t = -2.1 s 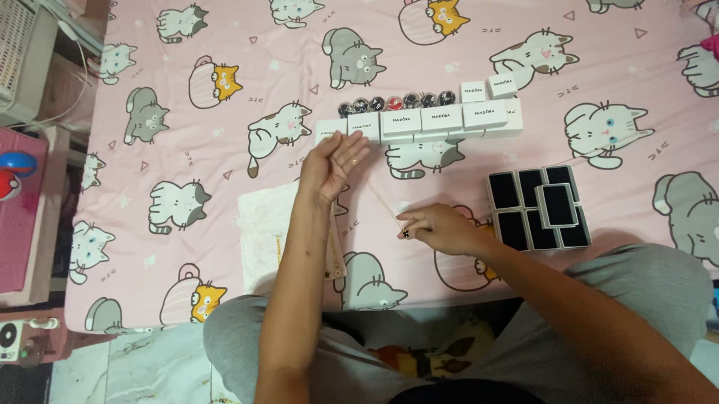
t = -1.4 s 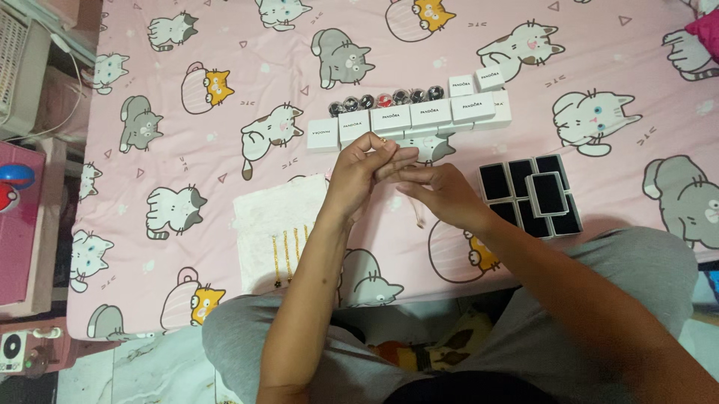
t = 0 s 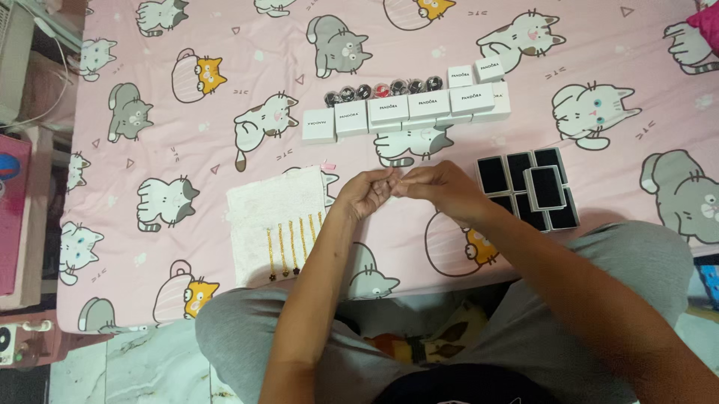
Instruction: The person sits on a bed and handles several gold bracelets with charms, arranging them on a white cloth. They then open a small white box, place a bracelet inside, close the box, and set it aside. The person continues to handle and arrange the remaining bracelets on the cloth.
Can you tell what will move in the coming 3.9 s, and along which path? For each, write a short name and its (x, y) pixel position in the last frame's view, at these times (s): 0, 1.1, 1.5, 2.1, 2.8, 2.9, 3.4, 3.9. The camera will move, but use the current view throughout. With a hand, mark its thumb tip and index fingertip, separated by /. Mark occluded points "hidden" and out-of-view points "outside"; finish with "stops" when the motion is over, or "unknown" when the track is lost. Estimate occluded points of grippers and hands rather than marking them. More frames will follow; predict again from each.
gold bracelet with dark flower charm: hidden (414, 176) (422, 161) (425, 156) (417, 170) (416, 175) (406, 182) (406, 184)
left hand: (386, 171)/(392, 173) (409, 176)/(417, 165) (411, 177)/(412, 171) (420, 189)/(422, 172) (411, 198)/(415, 191) (408, 201)/(411, 195) (399, 208)/(401, 200) (397, 213)/(399, 208)
right hand: (402, 190)/(394, 190) (419, 152)/(404, 153) (428, 140)/(413, 146) (433, 132)/(419, 136) (425, 145)/(417, 147) (422, 149)/(415, 150) (414, 156)/(411, 158) (413, 160)/(421, 159)

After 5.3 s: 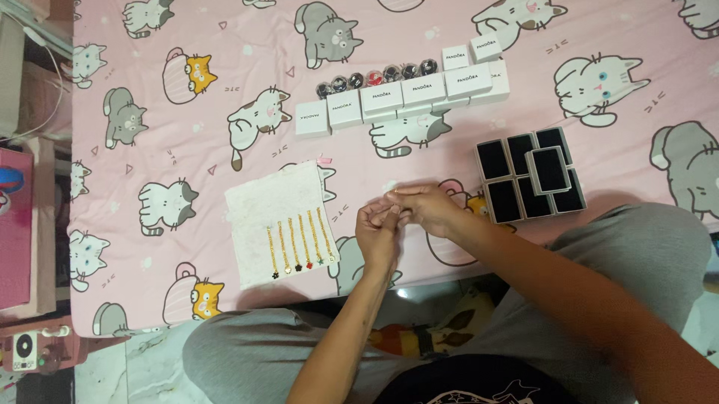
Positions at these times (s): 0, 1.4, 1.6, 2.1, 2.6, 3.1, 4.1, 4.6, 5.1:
gold bracelet with dark flower charm: hidden (384, 189) (380, 190) (302, 216) (270, 243) stops
left hand: (395, 208)/(385, 203) (378, 212)/(379, 206) (372, 214)/(374, 207) (303, 241)/(304, 240) (277, 264)/(280, 261) (281, 262)/(283, 261) (279, 266)/(281, 266) stops
right hand: (393, 196)/(387, 199) (390, 162)/(385, 161) (387, 166)/(384, 166) (297, 194)/(295, 194) (257, 225)/(259, 225) (268, 225)/(268, 225) (273, 232)/(276, 229) (271, 232)/(273, 229) (271, 229)/(271, 224)

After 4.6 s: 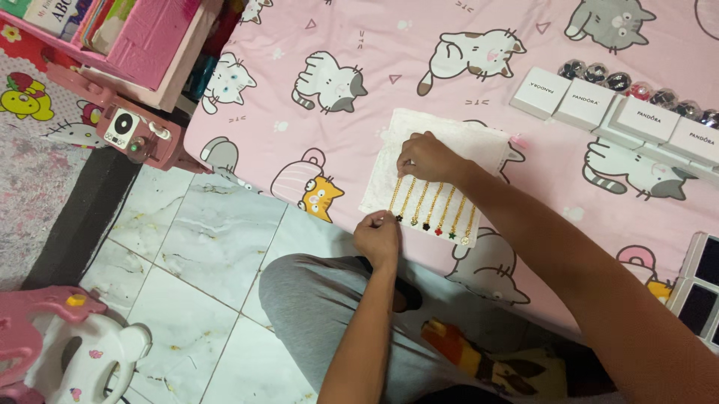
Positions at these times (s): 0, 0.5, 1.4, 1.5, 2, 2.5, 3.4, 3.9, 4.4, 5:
gold bracelet with dark flower charm: (395, 194) (395, 190) (404, 180) (404, 180) (406, 179) (402, 185) (399, 182) (396, 183) (398, 179) (441, 209)
left hand: (388, 213)/(386, 215) (388, 210)/(385, 214) (406, 194)/(396, 186) (410, 193)/(399, 186) (408, 190)/(403, 191) (405, 197)/(397, 191) (390, 205)/(384, 198) (396, 204)/(392, 207) (390, 204)/(381, 197) (479, 196)/(473, 157)
right hand: (401, 177)/(404, 175) (404, 174)/(406, 168) (415, 172)/(408, 169) (412, 175)/(406, 171) (409, 174)/(406, 173) (409, 182)/(405, 179) (417, 164)/(409, 164) (411, 165)/(410, 166) (413, 165)/(404, 158) (494, 197)/(498, 168)

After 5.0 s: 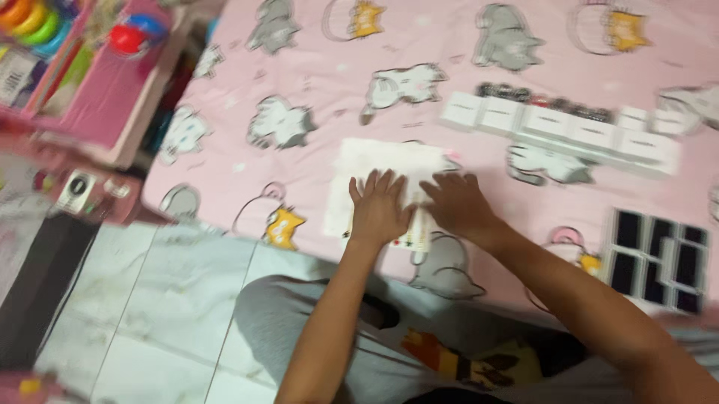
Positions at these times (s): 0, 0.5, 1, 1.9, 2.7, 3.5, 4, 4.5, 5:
gold bracelet with dark flower charm: (365, 215) (408, 234) stops
white Pandora box lid: (546, 121) (546, 121) (546, 121) (535, 146) (534, 152) (523, 245) (518, 249) (517, 245) (565, 219)
white jewelry box base: hidden hidden hidden hidden (523, 163) (507, 254) (504, 258) (502, 258) (496, 238)
left hand: (412, 208)/(401, 176) (482, 230)/(486, 198) (541, 230)/(560, 204) (502, 160)/(518, 134) (505, 174)/(524, 107) (500, 261)/(502, 217) (496, 265)/(496, 227) (494, 263)/(497, 228) (491, 257)/(491, 220)
right hand: (424, 208)/(423, 183) (543, 247)/(555, 221) (578, 244)/(591, 222) (571, 203)/(568, 199) (570, 192)/(574, 160) (518, 271)/(525, 225) (511, 277)/(525, 230) (513, 273)/(526, 227) (552, 245)/(577, 208)

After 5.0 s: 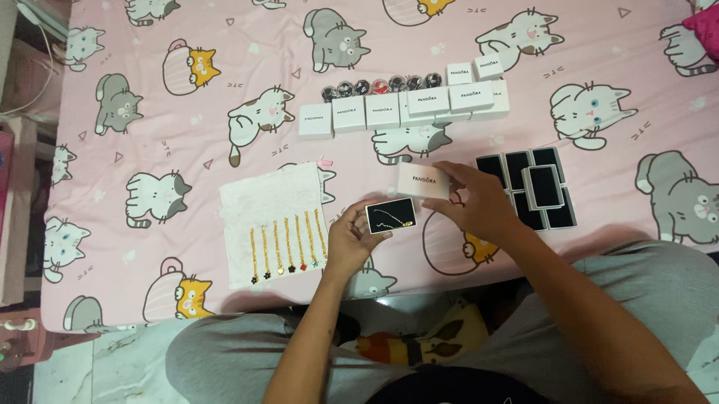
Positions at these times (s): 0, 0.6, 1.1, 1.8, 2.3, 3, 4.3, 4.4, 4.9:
white Pandora box lid: (424, 181) (415, 196) (404, 201) hidden hidden (401, 191) stops
white jewelry box base: (390, 217) (374, 215) (367, 218) (385, 213) (388, 212) (383, 209) (400, 215) stops
black foam insert: (390, 215) (374, 214) (366, 217) (385, 213) (388, 212) (383, 209) (400, 215) stops
thin gold chain with pendant: (392, 217) (376, 216) (366, 221) (386, 217) (389, 218) (386, 213) (400, 219) stops
left hand: (392, 235)/(380, 202) (372, 233)/(367, 197) (350, 213)/(371, 190) (366, 198)/(392, 191) (367, 197)/(392, 187) (363, 195)/(385, 180) (396, 217)/(389, 180) (399, 217)/(394, 179) (384, 220)/(386, 179)
right hand: (427, 206)/(437, 165) (418, 211)/(424, 180) (406, 222)/(415, 202) (392, 241)/(393, 223) (393, 240)/(395, 224) (393, 237)/(395, 222) (402, 202)/(407, 193) (403, 201)/(407, 189) (401, 213)/(405, 171)

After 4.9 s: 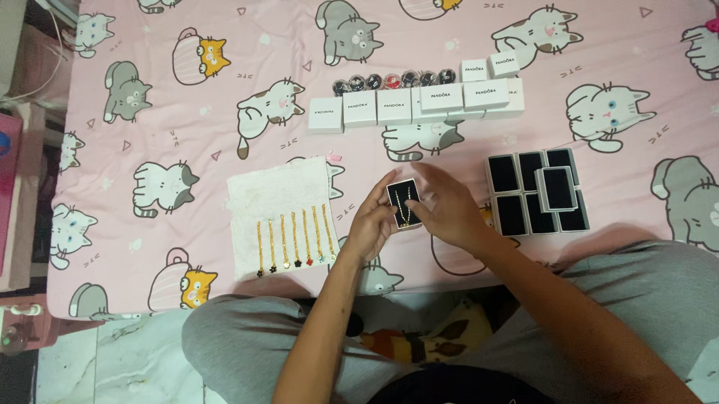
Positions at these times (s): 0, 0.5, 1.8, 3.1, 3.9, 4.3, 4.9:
white jewelry box base: (404, 204) (407, 212) (405, 214) (401, 227) stops
left hand: (392, 212)/(395, 172) (396, 215)/(399, 179) (393, 211)/(392, 182) (393, 201)/(398, 192) (402, 205)/(401, 190) stops
right hand: (409, 206)/(414, 164) (412, 209)/(406, 195) (414, 199)/(413, 182) (415, 184)/(420, 181) (412, 196)/(415, 189) (414, 193)/(416, 188) (421, 182)/(423, 184)

